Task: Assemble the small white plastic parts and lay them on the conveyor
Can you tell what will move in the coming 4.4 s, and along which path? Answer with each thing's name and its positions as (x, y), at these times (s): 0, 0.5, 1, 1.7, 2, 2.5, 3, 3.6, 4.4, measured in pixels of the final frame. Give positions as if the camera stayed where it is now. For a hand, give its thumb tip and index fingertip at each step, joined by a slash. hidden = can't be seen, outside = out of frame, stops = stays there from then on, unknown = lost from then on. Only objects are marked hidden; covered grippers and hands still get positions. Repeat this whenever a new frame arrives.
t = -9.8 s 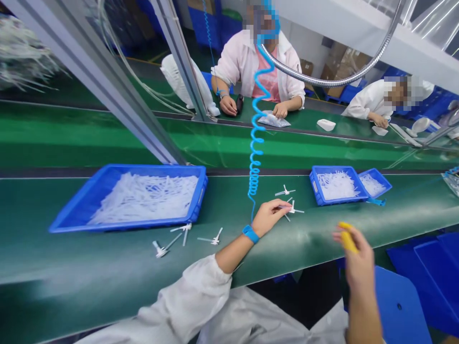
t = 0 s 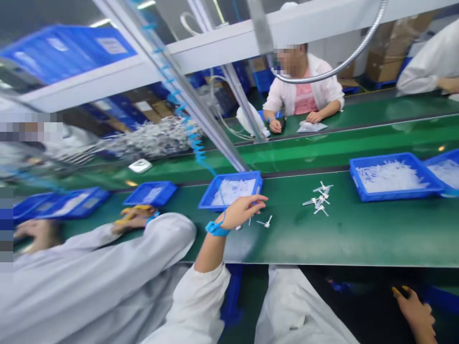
white plastic connector with tubes: (268, 224) (271, 219) (349, 265) (325, 236) (327, 235) (329, 228) (335, 226) stops
thin white plastic tube: hidden hidden hidden hidden hidden (305, 203) (328, 222) hidden hidden
left hand: (265, 205)/(269, 200) (275, 223)/(277, 220) (351, 276)/(351, 263) (247, 189)/(250, 187) (247, 191)/(247, 190) (295, 206)/(299, 207) (333, 224)/(332, 226) (329, 222)/(331, 226) (330, 227)/(332, 230)
right hand: (397, 283)/(404, 285) (395, 281)/(402, 287) (353, 274)/(352, 256) (329, 235)/(327, 231) (329, 238)/(328, 231) (331, 232)/(330, 228) stops

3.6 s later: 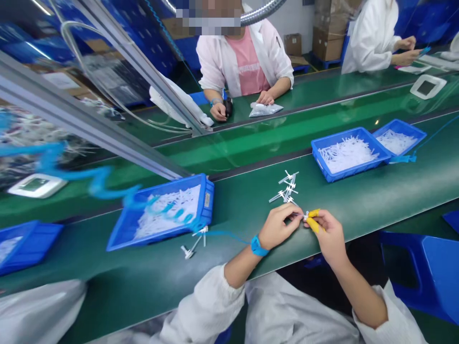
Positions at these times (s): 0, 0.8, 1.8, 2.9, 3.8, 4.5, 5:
white plastic connector with tubes: (203, 232) (203, 232) (203, 232) (203, 232) (203, 232) (200, 236) (215, 243)
left hand: (301, 215)/(304, 218) (304, 219)/(306, 221) (303, 216)/(305, 219) (305, 216)/(305, 219) (188, 196)/(188, 187) (193, 201)/(196, 196) (182, 197)/(183, 190)
right hand: (307, 219)/(308, 218) (306, 221)/(307, 220) (306, 219)/(307, 218) (305, 219)/(306, 216) (310, 203)/(314, 187) (209, 236)/(199, 231) (225, 238)/(215, 240)

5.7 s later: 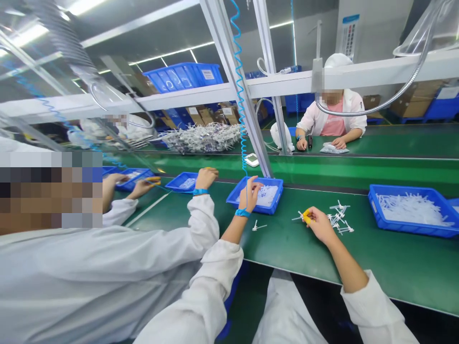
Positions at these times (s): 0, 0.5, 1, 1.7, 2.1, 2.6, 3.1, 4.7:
white plastic connector with tubes: (301, 217) (302, 215) (317, 205) (314, 206) (313, 205) (312, 209) (315, 207) (352, 207)
left hand: (259, 185)/(258, 177) (267, 189)/(269, 188) (311, 201)/(311, 201) (313, 207)/(312, 205) (313, 207)/(310, 204) (313, 209)/(311, 206) (313, 208)/(313, 204) (321, 229)/(323, 231)
right hand: (304, 219)/(304, 218) (304, 216)/(303, 214) (316, 205)/(317, 205) (314, 205)/(315, 206) (313, 206)/(315, 207) (311, 207)/(314, 211) (316, 207)/(317, 207) (356, 211)/(357, 209)

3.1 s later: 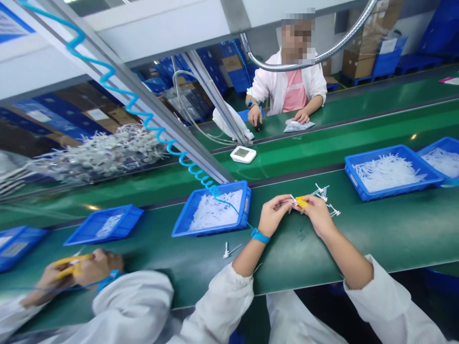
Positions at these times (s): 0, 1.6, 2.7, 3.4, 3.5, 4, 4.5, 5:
white plastic connector with tubes: (294, 202) (334, 187) (255, 228) (291, 187) (290, 188) (286, 197) (289, 199) (291, 200)
left hand: (293, 204)/(292, 197) (308, 232)/(310, 229) unknown
right hand: (295, 202)/(296, 201) (340, 192)/(340, 188) (267, 225)/(265, 227) (299, 199)/(300, 195) (297, 201)/(300, 195) (294, 208)/(292, 199) (291, 205)/(292, 198) (291, 203)/(294, 199)

